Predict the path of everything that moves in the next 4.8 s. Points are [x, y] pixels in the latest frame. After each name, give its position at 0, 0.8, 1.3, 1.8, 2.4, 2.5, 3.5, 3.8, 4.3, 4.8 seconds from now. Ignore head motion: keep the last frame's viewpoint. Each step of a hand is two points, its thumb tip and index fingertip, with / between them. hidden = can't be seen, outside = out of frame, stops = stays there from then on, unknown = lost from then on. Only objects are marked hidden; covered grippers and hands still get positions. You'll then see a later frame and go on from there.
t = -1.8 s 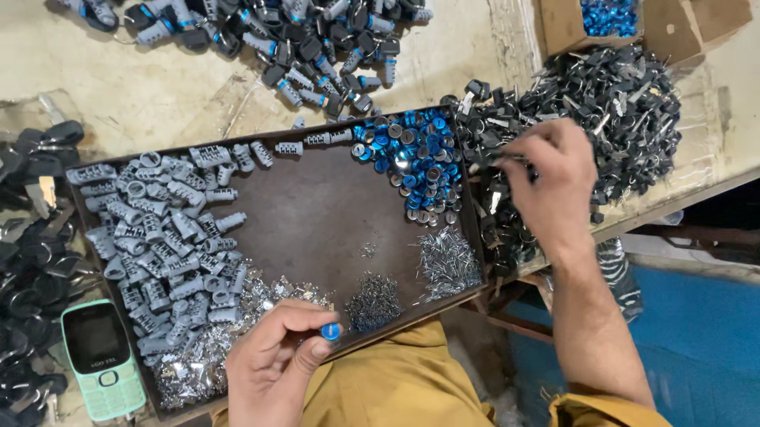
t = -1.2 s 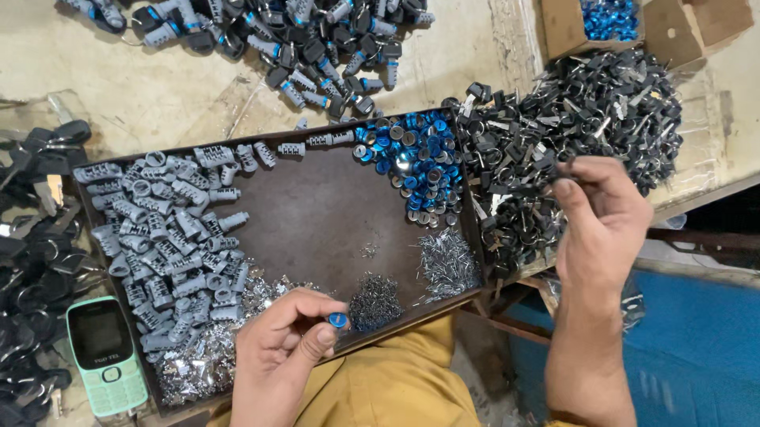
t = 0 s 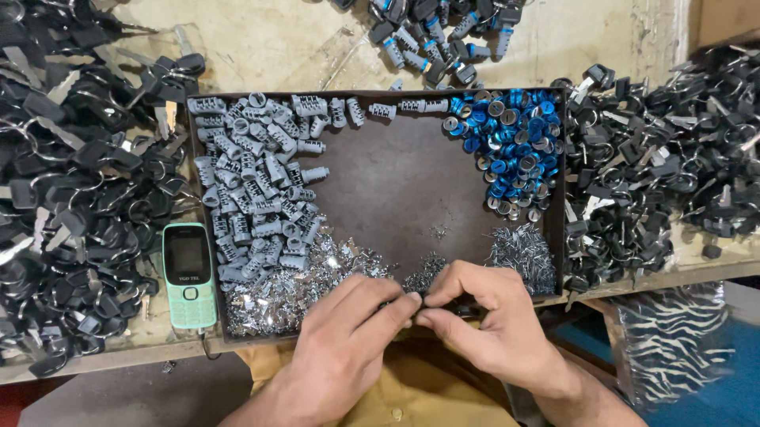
grey lock cylinder with blue cap: hidden hidden [392, 299] [383, 313] [385, 168] stops
pair of black-headed keys on a ring: [442, 308] [445, 288] [432, 303] [403, 314] [399, 134] stops
left hand: [393, 330]/[414, 296] [363, 293]/[378, 299] [372, 288]/[379, 284] [375, 300]/[373, 278] [272, 277]/[261, 268] [275, 281]/[264, 273] [354, 286]/[348, 288] [344, 282]/[342, 280] [364, 285]/[362, 287] [378, 295]/[377, 300]
right hand: [427, 315]/[438, 305] [375, 317]/[373, 285] [381, 318]/[390, 268] [378, 310]/[356, 243] [324, 238]/[304, 229] [325, 247]/[312, 234] [432, 198]/[433, 183] [412, 188]/[410, 179] [387, 274]/[388, 261] [383, 289]/[389, 279]

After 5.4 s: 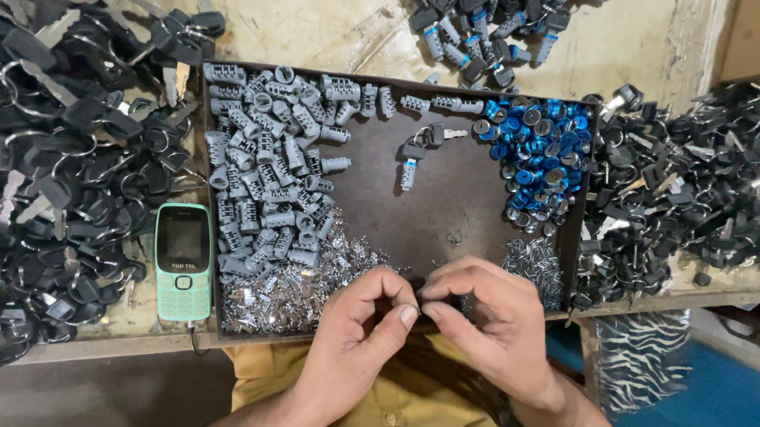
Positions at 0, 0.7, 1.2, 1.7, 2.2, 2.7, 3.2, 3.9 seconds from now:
left hand: [411, 312]/[404, 317] [428, 322]/[428, 319] [437, 317]/[437, 316] [470, 329]/[465, 330] [480, 323]/[478, 327] [465, 322]/[460, 325] [448, 307]/[443, 311] [310, 309]/[296, 318]
right hand: [434, 311]/[436, 291] [584, 290]/[588, 280] [579, 291]/[585, 280] [594, 296]/[594, 296] [496, 327]/[514, 322] [477, 324]/[495, 319] [453, 312]/[472, 300] [256, 187]/[242, 164]

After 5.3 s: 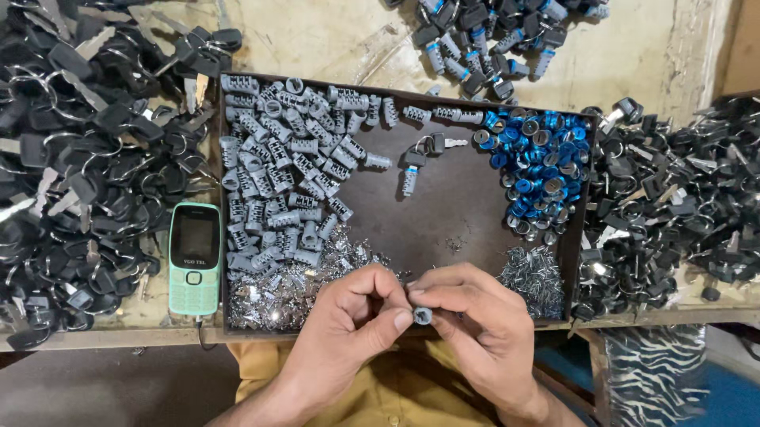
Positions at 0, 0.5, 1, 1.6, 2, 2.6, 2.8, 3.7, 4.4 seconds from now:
pair of black-headed keys on a ring: [429, 147] [429, 147] [429, 147] [429, 147] [429, 147] [429, 147] [429, 147] [429, 147] [407, 321]
grey slotted lock cylinder: [422, 316] [435, 309] [400, 292] hidden hidden [421, 295] [435, 299] [355, 266] [382, 305]
blue metal lock cap: hidden hidden hidden [479, 152] [498, 153] [462, 259] [444, 294] [363, 266] [388, 304]
left hand: [408, 317]/[396, 318] [424, 309]/[411, 311] [394, 303]/[394, 298] [380, 300]/[380, 290] [392, 299]/[389, 289] [419, 307]/[414, 297] [434, 312]/[427, 302] [359, 270]/[368, 261] [372, 304]/[391, 283]
right hand: [431, 314]/[421, 297] [446, 310]/[445, 290] [431, 281]/[438, 251] [486, 176]/[483, 150] [506, 164]/[502, 148] [478, 275]/[479, 254] [452, 306]/[450, 275] [435, 158]/[443, 108] [419, 322]/[418, 298]

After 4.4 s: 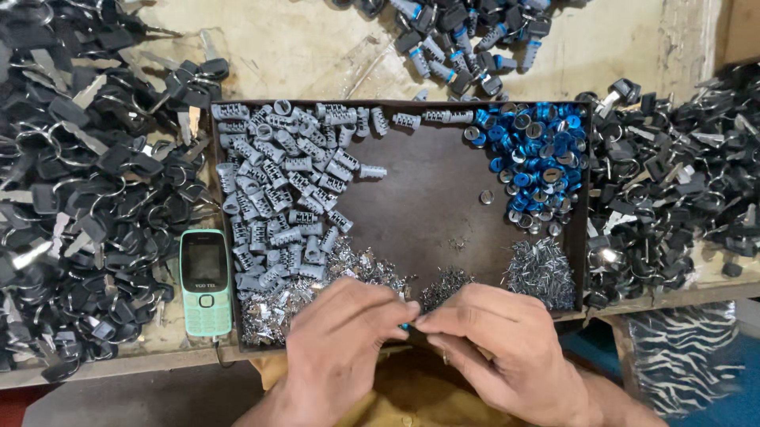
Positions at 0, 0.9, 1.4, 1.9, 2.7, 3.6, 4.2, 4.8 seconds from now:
pair of black-headed keys on a ring: [427, 331] [468, 311] [451, 339] [426, 342] hidden hidden hidden hidden
grey slotted lock cylinder: [399, 327] [400, 335] [406, 339] [406, 362] hidden hidden hidden hidden
blue metal lock cap: [405, 326] [405, 340] [415, 344] [418, 361] hidden hidden hidden hidden
left hand: [390, 326]/[406, 306] [397, 324]/[411, 329] [404, 339]/[414, 337] [424, 372]/[417, 342] [301, 379]/[301, 368] [365, 336]/[365, 327] [394, 345]/[394, 344] [395, 322]/[387, 321]
right hand: [437, 340]/[434, 318] [411, 354]/[414, 316] [409, 386]/[432, 323] [421, 390]/[408, 302] [329, 358]/[304, 340] [394, 344]/[389, 336] [413, 354]/[422, 330] [438, 258]/[439, 245]

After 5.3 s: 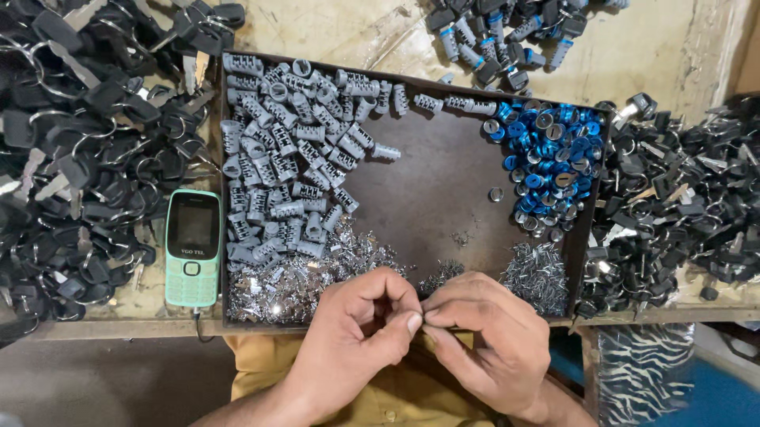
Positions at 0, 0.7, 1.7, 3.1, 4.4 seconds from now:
grey slotted lock cylinder: [346, 199] [346, 199] [346, 199] [339, 160] [419, 312]
left hand: [418, 319]/[410, 321] [411, 306]/[406, 309] [443, 312]/[442, 318] [293, 284]/[288, 288] [416, 310]/[401, 310]
right hand: [426, 323]/[440, 311] [432, 305]/[435, 289] [462, 328]/[481, 320] [292, 176]/[275, 141] [425, 313]/[440, 294]

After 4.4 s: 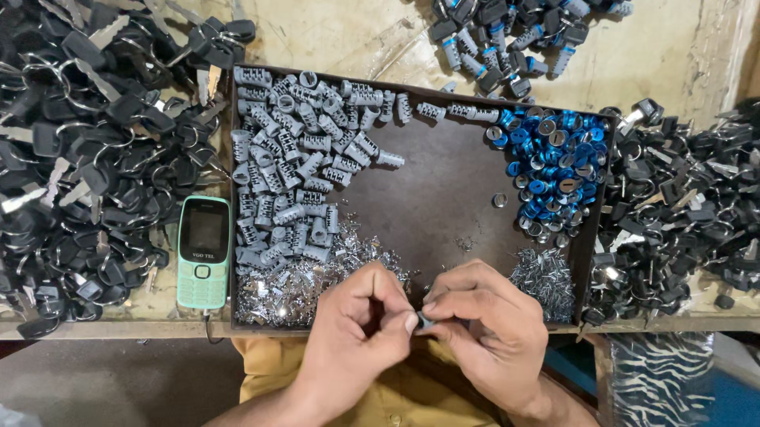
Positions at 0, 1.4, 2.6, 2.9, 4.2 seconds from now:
grey slotted lock cylinder: [423, 320] [428, 317] [392, 294] [407, 295] hidden
blue metal lock cap: hidden [444, 306] [405, 295] [420, 297] hidden
pair of black-headed keys on a ring: hidden hidden hidden [726, 193] [431, 307]
left hand: [414, 319]/[399, 318] [433, 330]/[432, 324] [403, 299]/[413, 281] [421, 300]/[427, 284] [382, 305]/[398, 281]
right hand: [422, 322]/[436, 303] [448, 323]/[440, 292] [631, 201]/[659, 160] [710, 185]/[722, 168] [423, 306]/[435, 310]

